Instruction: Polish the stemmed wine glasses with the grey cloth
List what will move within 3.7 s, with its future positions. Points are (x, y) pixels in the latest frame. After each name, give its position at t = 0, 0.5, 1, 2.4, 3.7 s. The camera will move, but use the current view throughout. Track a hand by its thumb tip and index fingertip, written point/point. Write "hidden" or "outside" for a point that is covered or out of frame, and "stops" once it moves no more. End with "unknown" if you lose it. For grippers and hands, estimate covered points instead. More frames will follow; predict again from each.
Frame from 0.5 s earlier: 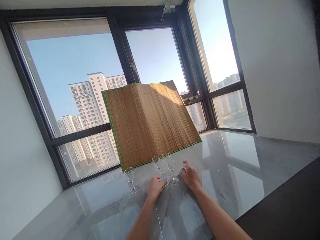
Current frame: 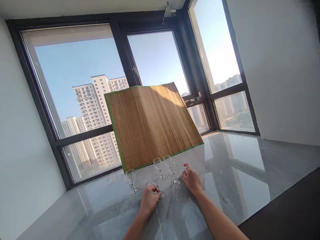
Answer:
clear stemmed wine glass: (154, 187) (132, 191) (128, 192) stops
clear stemmed wine glass: (172, 171) (172, 171) (172, 171) (173, 174) (123, 210)
left hand: (159, 192)/(159, 192) (138, 197)/(139, 198) (135, 197)/(135, 198) (178, 183)/(178, 184) (156, 221)/(155, 225)

